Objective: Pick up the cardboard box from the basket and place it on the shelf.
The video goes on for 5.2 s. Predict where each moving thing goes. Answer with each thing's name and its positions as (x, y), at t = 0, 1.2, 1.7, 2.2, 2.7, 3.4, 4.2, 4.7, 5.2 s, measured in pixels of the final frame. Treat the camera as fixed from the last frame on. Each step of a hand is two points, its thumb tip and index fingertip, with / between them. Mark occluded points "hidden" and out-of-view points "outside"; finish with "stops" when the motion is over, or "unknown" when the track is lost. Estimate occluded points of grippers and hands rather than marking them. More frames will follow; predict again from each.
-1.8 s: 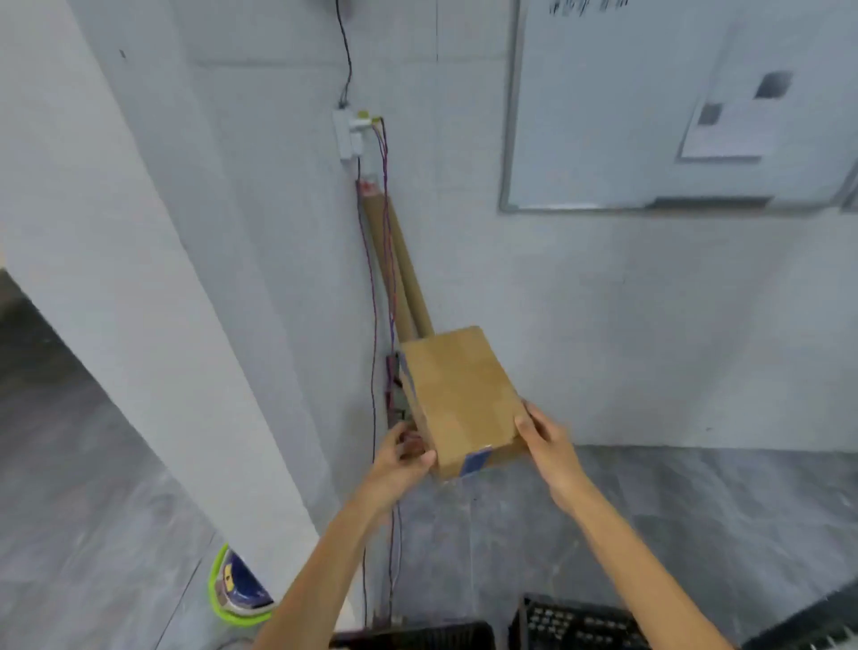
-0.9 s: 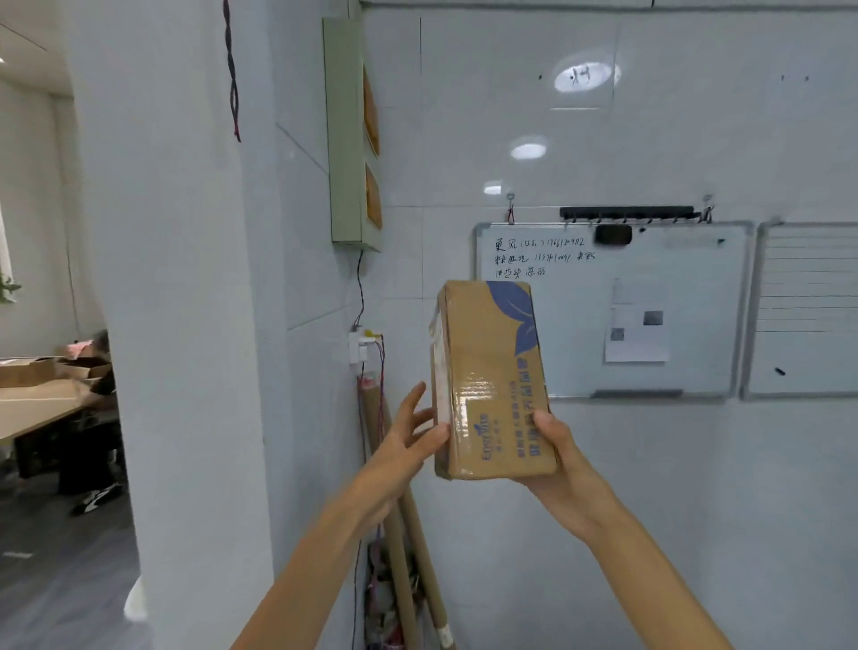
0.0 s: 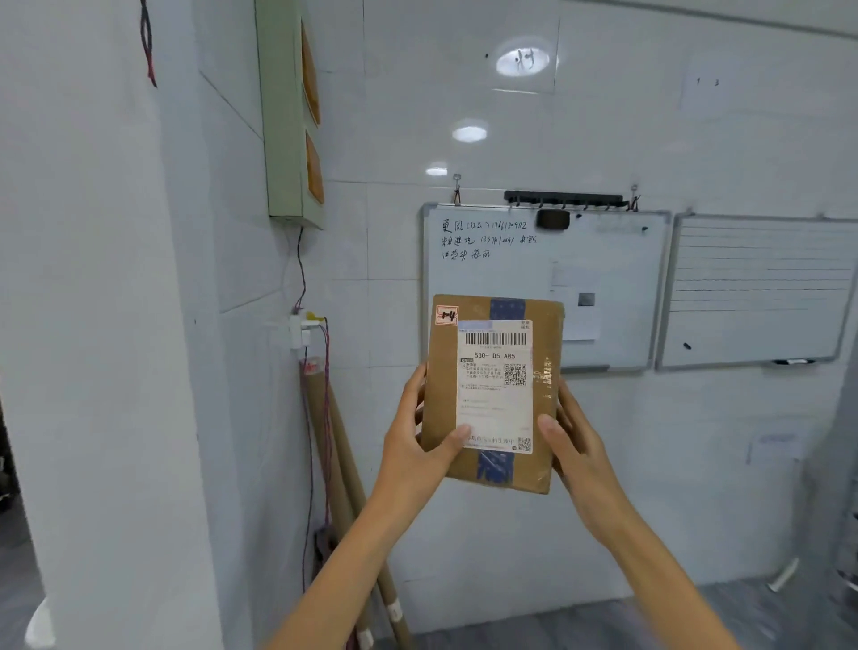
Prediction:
cardboard box with blue tape: (492, 393) outside hidden hidden hidden hidden hidden hidden hidden
left hand: (472, 424)/(432, 361) outside unknown

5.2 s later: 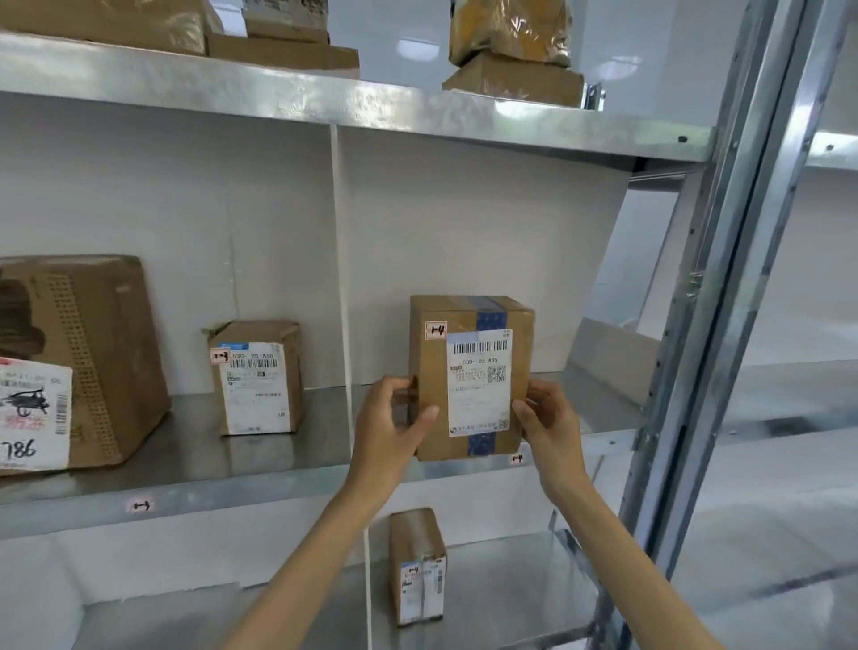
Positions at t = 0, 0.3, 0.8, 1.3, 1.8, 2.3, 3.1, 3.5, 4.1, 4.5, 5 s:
cardboard box with blue tape: (471, 377) (470, 372) (444, 355) (441, 350) (452, 349) (452, 349) hidden hidden hidden hidden hidden
left hand: (436, 405)/(420, 384) (435, 396)/(417, 380) (412, 378)/(398, 365) (410, 373)/(399, 358) (420, 396)/(398, 360) (214, 498)/(228, 447) unknown
right hand: (516, 401)/(518, 388) (512, 397)/(515, 388) (477, 376)/(486, 368) (474, 373)/(480, 364) (509, 364)/(514, 344) (352, 429)/(325, 418) unknown

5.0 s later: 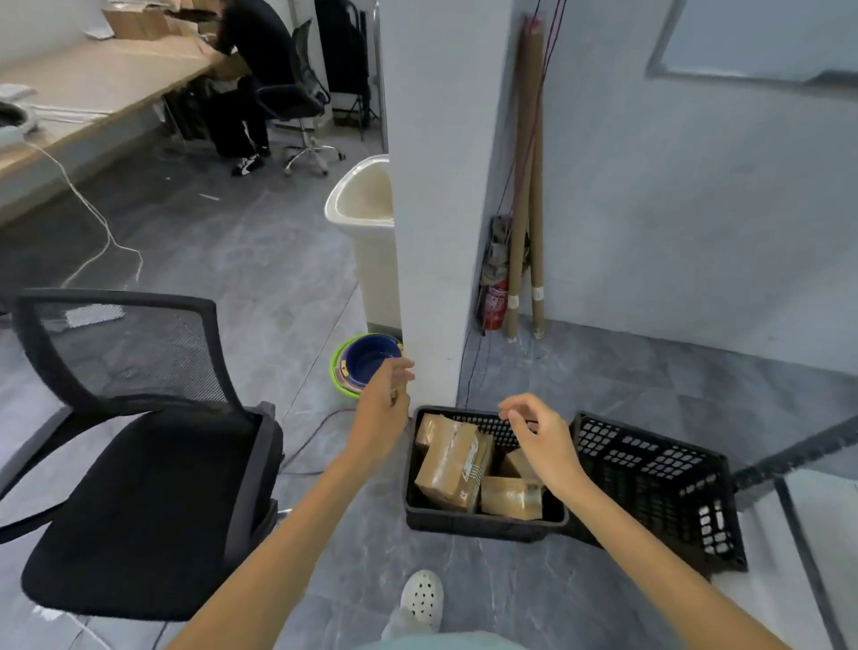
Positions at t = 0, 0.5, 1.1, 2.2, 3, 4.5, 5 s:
long cardboard box with yellow-edged label: (453, 462) (453, 462) (452, 458) (589, 131) outside (755, 128) (735, 180)
left hand: (397, 391)/(412, 366) (409, 387)/(418, 381) (430, 466)/(422, 452) (596, 175)/(538, 149) (703, 42)/(689, 13) (660, 96)/(655, 70) (654, 171)/(636, 153)
right hand: (508, 412)/(497, 410) (500, 403)/(493, 400) (471, 465)/(470, 455) (626, 193)/(624, 130) (828, 11)/outside outside outside

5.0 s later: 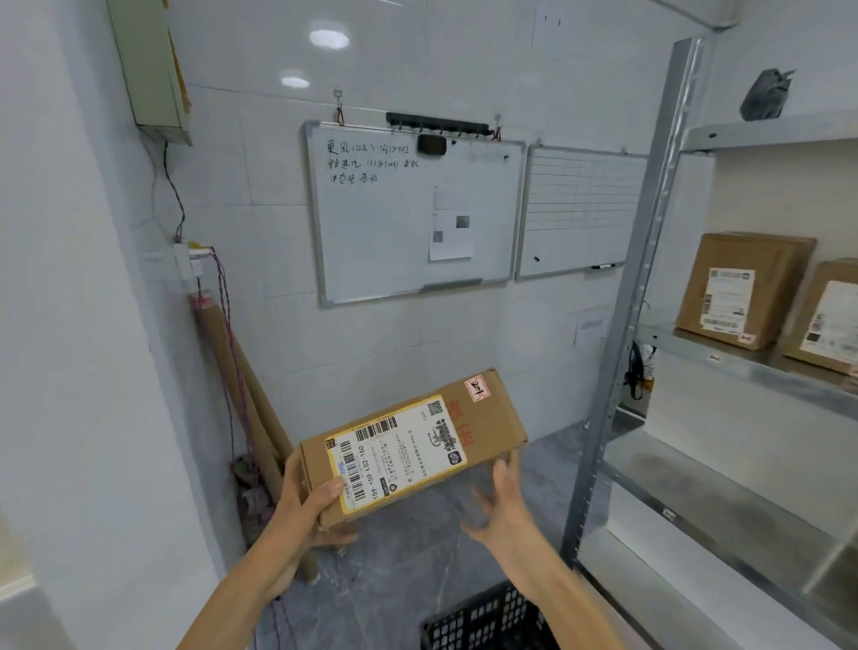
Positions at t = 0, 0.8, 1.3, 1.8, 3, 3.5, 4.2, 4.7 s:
long cardboard box with yellow-edged label: (413, 448) (656, 518) (745, 504) (730, 469) (674, 429) (674, 428) (681, 432) (681, 432)
left hand: (348, 499)/(331, 443) (625, 481)/(632, 477) (718, 441)/(727, 453) (711, 439)/(727, 460) (664, 399)/(674, 406) (668, 393)/(672, 409) (638, 399)/(643, 411) (551, 518)/(557, 524)
right hand: (493, 470)/(504, 425) (678, 499)/(715, 443) (800, 486)/(783, 458) (762, 459)/(764, 449) (688, 416)/(696, 417) (691, 411)/(699, 415) (721, 433)/(700, 437) (649, 523)/(619, 536)

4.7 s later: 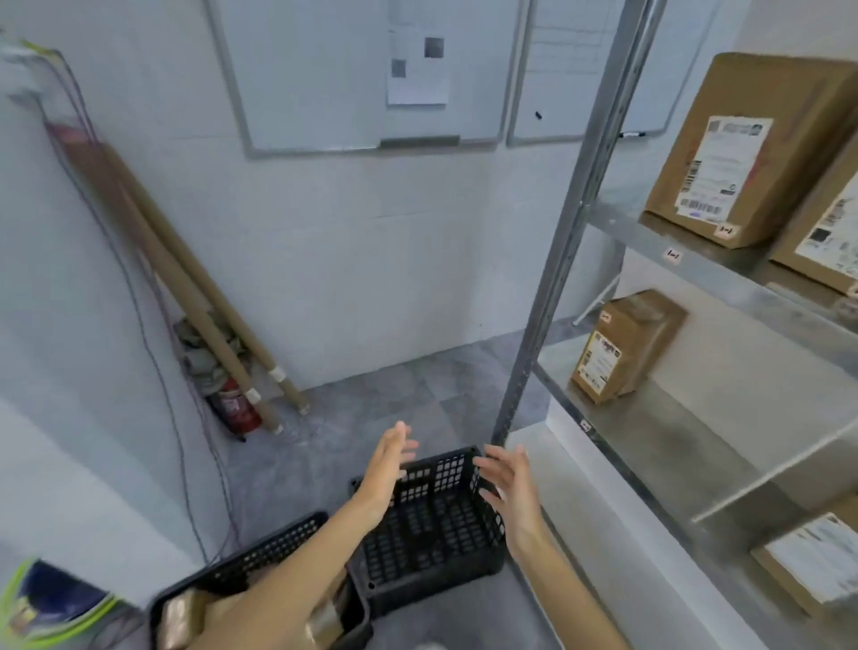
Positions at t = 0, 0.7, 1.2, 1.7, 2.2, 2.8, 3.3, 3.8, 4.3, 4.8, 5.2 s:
small cardboard box with orange-edged label: hidden (301, 633) (301, 633) (301, 633) (293, 630) (189, 465) (104, 349) (75, 296) (76, 309) (89, 301) (204, 266)
left hand: (404, 424)/(419, 429) (118, 569)/(152, 570) (126, 587)/(154, 598) (238, 600)/(246, 602) (245, 617)/(250, 620) (111, 457)/(135, 475) (32, 369)/(31, 363) outside/(24, 304) (65, 355)/(12, 270) outside/(27, 269) (166, 298)/(169, 295)
right hand: (514, 444)/(480, 451) (298, 530)/(284, 541) (270, 559)/(266, 563) (299, 613)/(317, 596) (297, 627)/(323, 583) (204, 451)/(237, 404) (164, 293)/(181, 285) (149, 273)/(156, 226) (82, 274)/(158, 212) (139, 335)/(151, 213) (187, 280)/(289, 208)

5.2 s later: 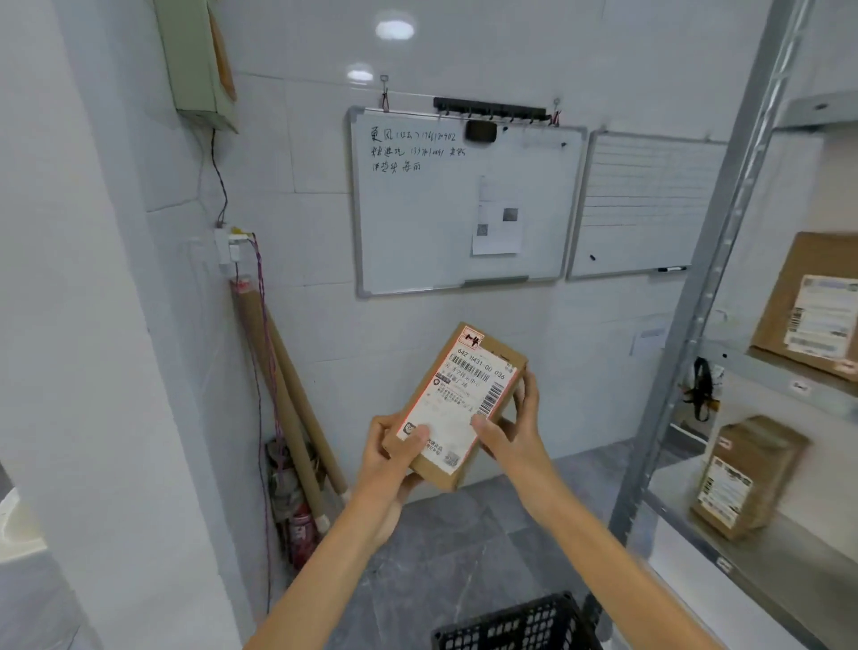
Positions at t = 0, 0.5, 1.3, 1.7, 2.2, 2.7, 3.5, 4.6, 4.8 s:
small cardboard box with orange-edged label: (456, 406) (673, 440) hidden hidden hidden hidden hidden hidden hidden
left hand: (431, 433)/(415, 429) (651, 437)/(638, 416) unknown
right hand: (466, 420)/(511, 360) (686, 435)/(739, 387) unknown

